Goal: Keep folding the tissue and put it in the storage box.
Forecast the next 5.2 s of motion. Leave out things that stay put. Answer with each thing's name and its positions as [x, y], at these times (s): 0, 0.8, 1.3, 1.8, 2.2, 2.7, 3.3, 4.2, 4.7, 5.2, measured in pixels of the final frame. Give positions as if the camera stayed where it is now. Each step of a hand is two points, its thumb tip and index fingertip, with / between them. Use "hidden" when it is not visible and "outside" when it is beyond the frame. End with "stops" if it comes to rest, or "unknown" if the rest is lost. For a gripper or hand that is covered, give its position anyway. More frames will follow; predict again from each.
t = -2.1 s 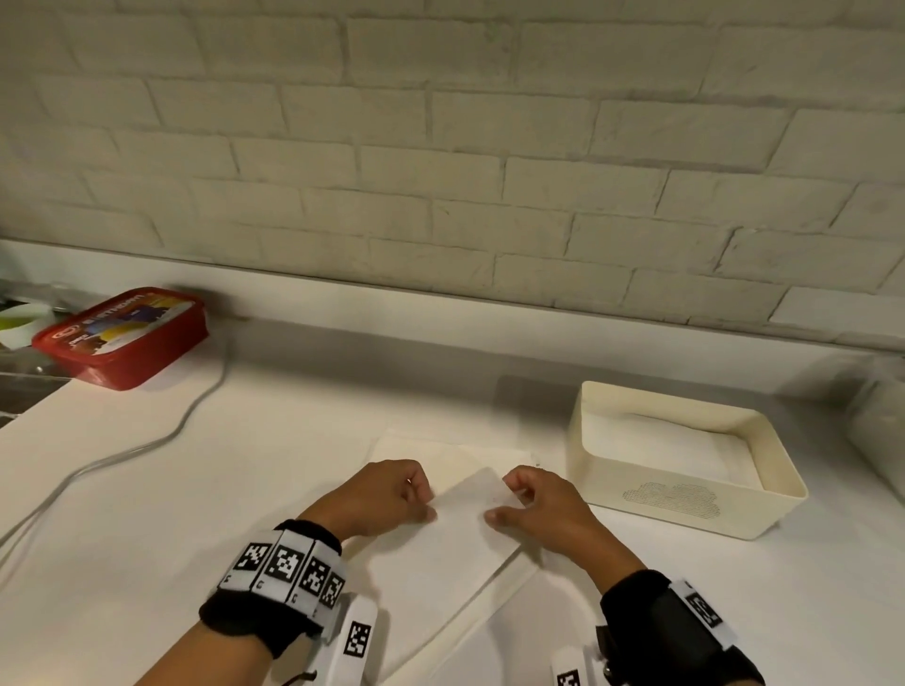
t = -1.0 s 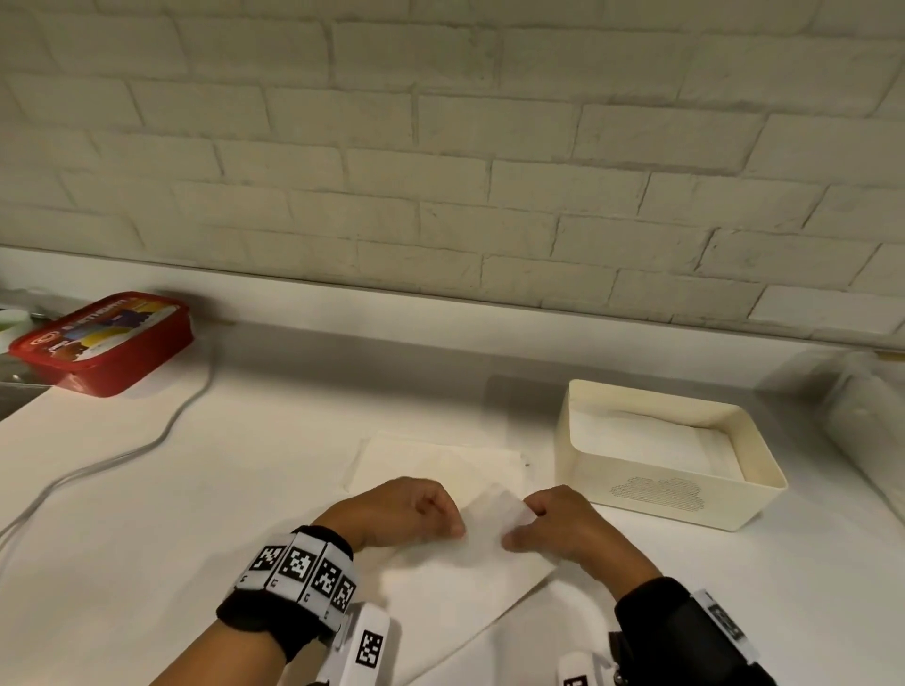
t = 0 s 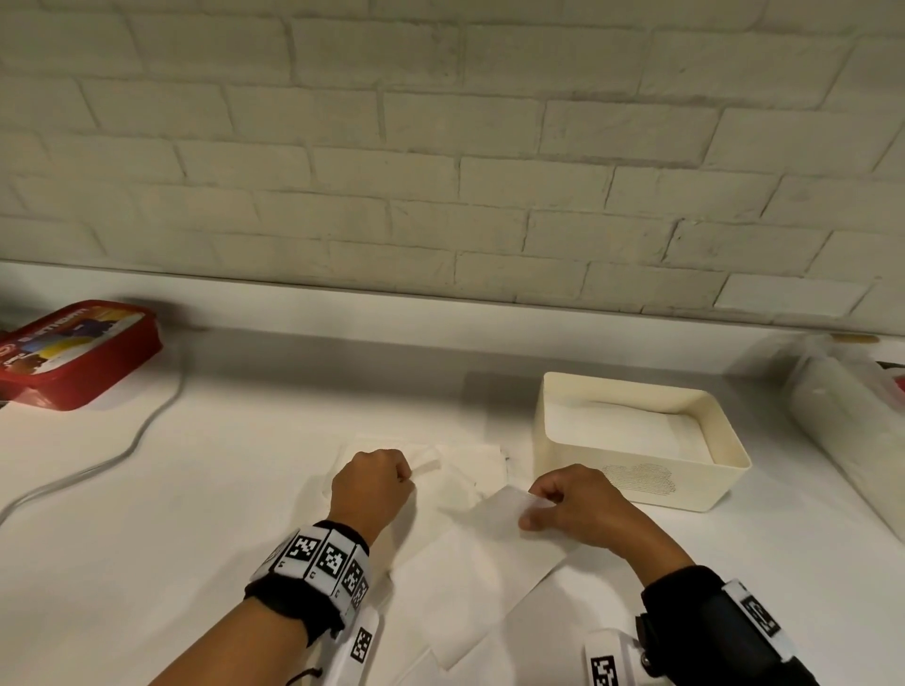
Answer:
white folded tissue bunch: [474, 573] [472, 569] [472, 565] [538, 483] [571, 516] [579, 473] [600, 485] [606, 475] [615, 479] [617, 480]
left hand: [403, 475]/[408, 471] [401, 463]/[409, 468] [419, 455]/[411, 460] [486, 378]/[492, 379] [584, 430]/[582, 428] [413, 435]/[408, 438] [419, 489]/[408, 483] [592, 386]/[607, 384] [633, 392]/[643, 381] [576, 358]/[618, 381]
right hand: [516, 522]/[534, 518] [511, 515]/[520, 508] [520, 510]/[524, 505] [604, 473]/[612, 477] [577, 446]/[597, 431] [608, 420]/[625, 420] [613, 433]/[623, 432] [616, 405]/[639, 402] [609, 389]/[621, 381] [613, 399]/[629, 385]

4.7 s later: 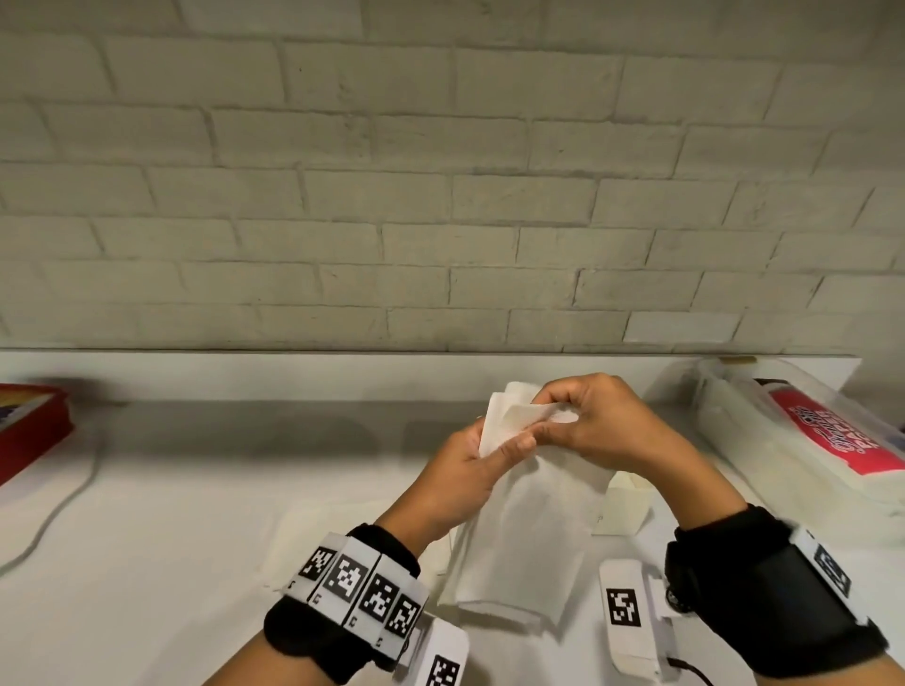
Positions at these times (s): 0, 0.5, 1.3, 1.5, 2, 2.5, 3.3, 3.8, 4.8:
white folded tissue bunch: [526, 516] [515, 516] [520, 508] [501, 465] [475, 432] [469, 441] [554, 418] [570, 434] [558, 436]
left hand: [532, 432]/[544, 421] [486, 405]/[526, 422] [507, 430]/[527, 433] [488, 406]/[510, 404] [432, 370]/[456, 368] [423, 390]/[448, 393] [472, 410]/[449, 391] [491, 451]/[491, 450] [498, 443]/[506, 434]
right hand: [516, 431]/[524, 424] [519, 441]/[529, 427] [513, 403]/[537, 352] [539, 416]/[551, 384] [532, 424]/[545, 442] [511, 466]/[521, 473] [605, 427]/[609, 391] [613, 451]/[609, 446] [596, 461]/[585, 433]

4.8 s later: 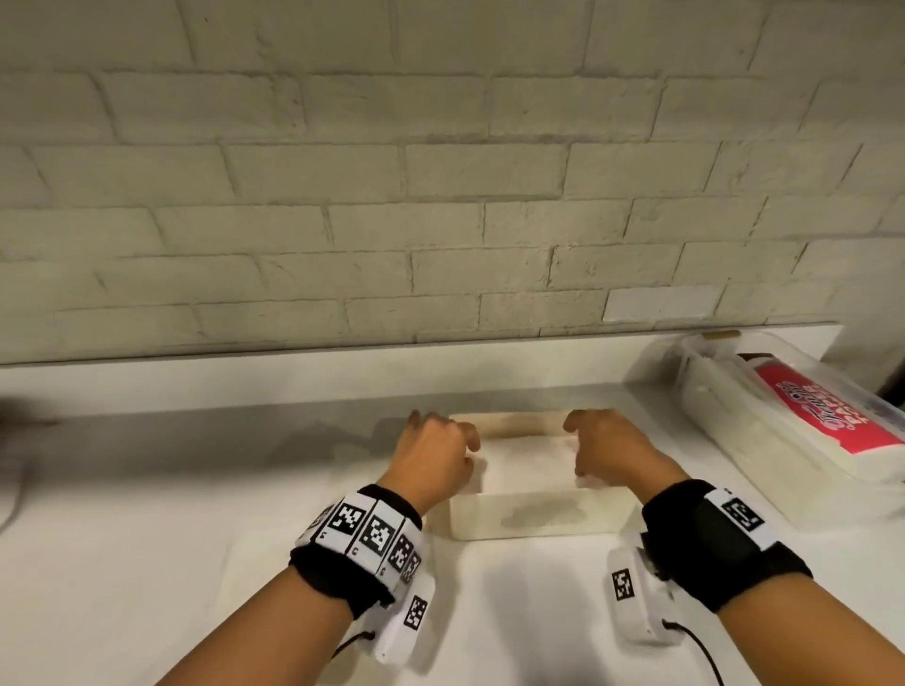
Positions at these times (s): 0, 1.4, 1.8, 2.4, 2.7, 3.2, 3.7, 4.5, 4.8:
white folded tissue bunch: [526, 467] [485, 551] stops
white folded tissue bunch: hidden [339, 652] [299, 656] [495, 605] [496, 598] [503, 604] [514, 590] [528, 608] [528, 602]
left hand: [469, 450]/[478, 438] [280, 596]/[280, 586] [293, 612]/[284, 614] [341, 630]/[313, 584] [347, 631]/[336, 607] [340, 631]/[341, 623] [343, 631]/[340, 645] [357, 625]/[345, 619] [362, 568]/[360, 580]
right hand: [577, 460]/[564, 429] [415, 612]/[420, 584] [337, 618]/[361, 497] [500, 560]/[504, 548] [504, 547]/[525, 545] [509, 544]/[536, 546] [521, 539]/[543, 540] [537, 554]/[567, 561] [546, 557]/[559, 543]

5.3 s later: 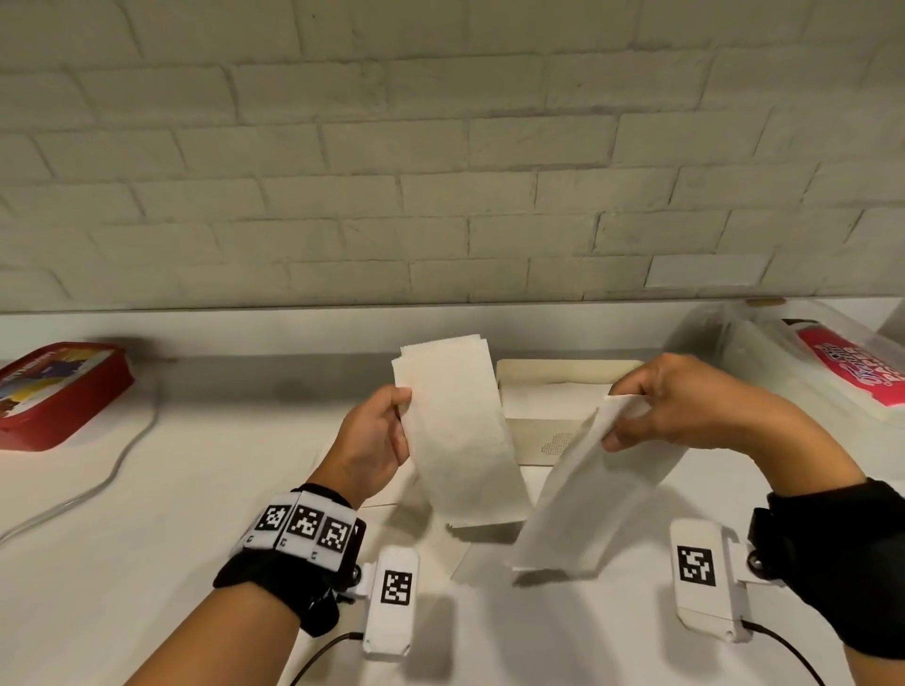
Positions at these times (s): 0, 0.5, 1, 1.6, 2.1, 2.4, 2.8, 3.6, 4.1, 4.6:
white folded tissue bunch: [587, 488] [523, 446] [526, 457] [567, 405] [576, 452] [531, 483] [516, 469] [560, 453] [599, 393] [580, 363]
left hand: [409, 390]/[418, 400] [495, 390]/[499, 399] [519, 383]/[524, 386] [421, 508]/[390, 487] [431, 473]/[414, 473] [512, 418]/[513, 385] [480, 400]/[485, 401] [541, 389]/[561, 406] [547, 416]/[542, 404] [511, 343]/[494, 325]
right hand: [599, 449]/[608, 440] [518, 402]/[534, 387] [516, 402]/[540, 366] [564, 376]/[575, 366] [565, 424]/[575, 406] [536, 429]/[551, 411] [572, 503]/[590, 482] [554, 393]/[574, 378] [632, 335]/[650, 326] [656, 340]/[657, 332]

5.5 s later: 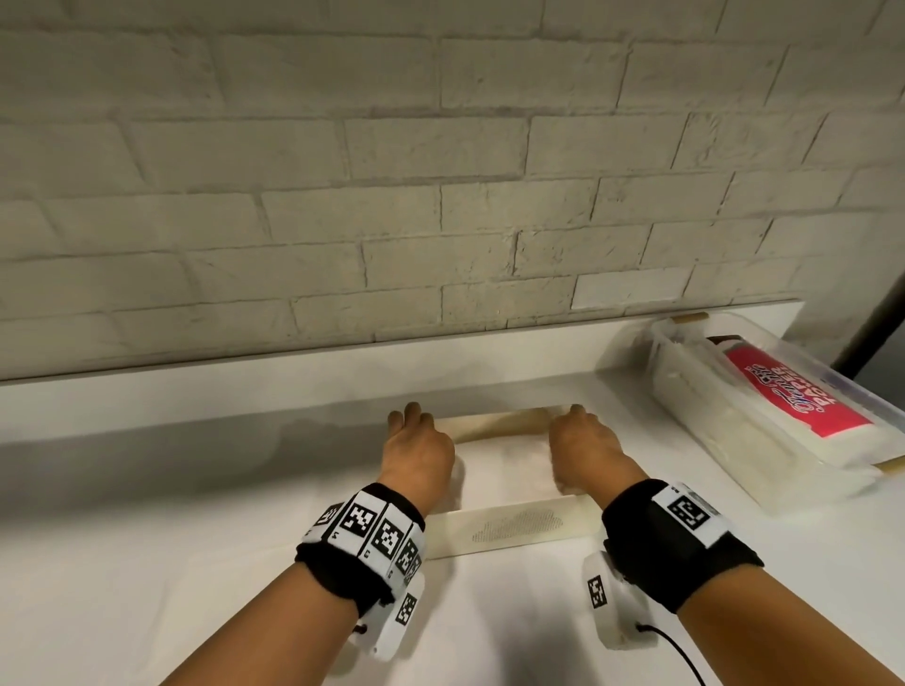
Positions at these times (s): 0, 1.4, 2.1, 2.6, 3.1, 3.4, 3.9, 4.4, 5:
white folded tissue bunch: [505, 471] [501, 557] stops
white folded tissue bunch: [240, 587] [240, 587] [275, 599] [304, 567] [337, 548] [384, 504] [453, 495] [454, 516] [414, 524]
left hand: [425, 454]/[424, 452] [360, 587]/[364, 585] [353, 588]/[350, 588] [327, 533]/[326, 556] [332, 509]/[310, 460] [371, 497]/[350, 458] [369, 597]/[369, 562] [354, 575]/[365, 564] [306, 454]/[310, 488]
right hand: [569, 471]/[563, 431] [386, 615]/[388, 593] [371, 563]/[367, 536] [320, 568]/[323, 512] [361, 538]/[357, 495] [395, 507]/[399, 457] [457, 433]/[474, 427] [448, 453]/[463, 447] [431, 446]/[427, 456]

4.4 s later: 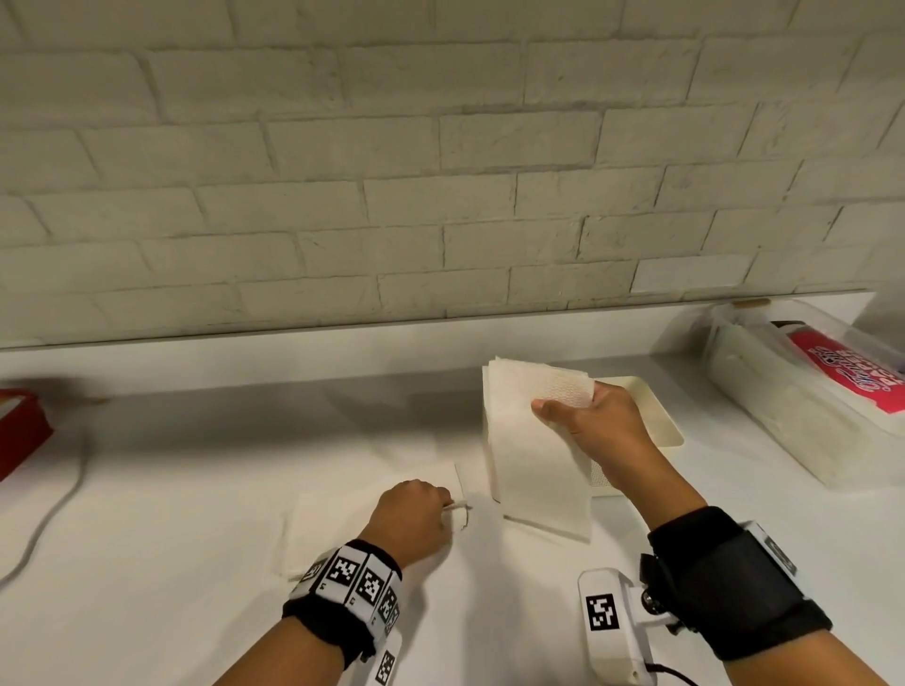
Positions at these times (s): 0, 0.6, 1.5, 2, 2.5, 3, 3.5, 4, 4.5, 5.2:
white folded tissue bunch: [540, 446] [501, 453] [508, 466] [507, 446] [504, 456] [532, 432] [578, 383] [584, 411] [558, 419] [558, 419]
left hand: [438, 508]/[444, 503] [414, 391]/[416, 419] [503, 398]/[463, 374] [505, 384]/[483, 384] [502, 391]/[480, 393] [542, 396]/[480, 327] [512, 385]/[494, 367] [508, 413]/[515, 371] [461, 415]/[459, 386] [408, 508]/[406, 500]
right hand: [530, 399]/[544, 393] [514, 394]/[511, 402] [509, 389]/[488, 399] [527, 392]/[502, 392] [528, 391]/[511, 405] [522, 383]/[531, 374] [633, 366]/[641, 353] [642, 416]/[641, 391] [575, 396]/[582, 360] [490, 503]/[490, 491]

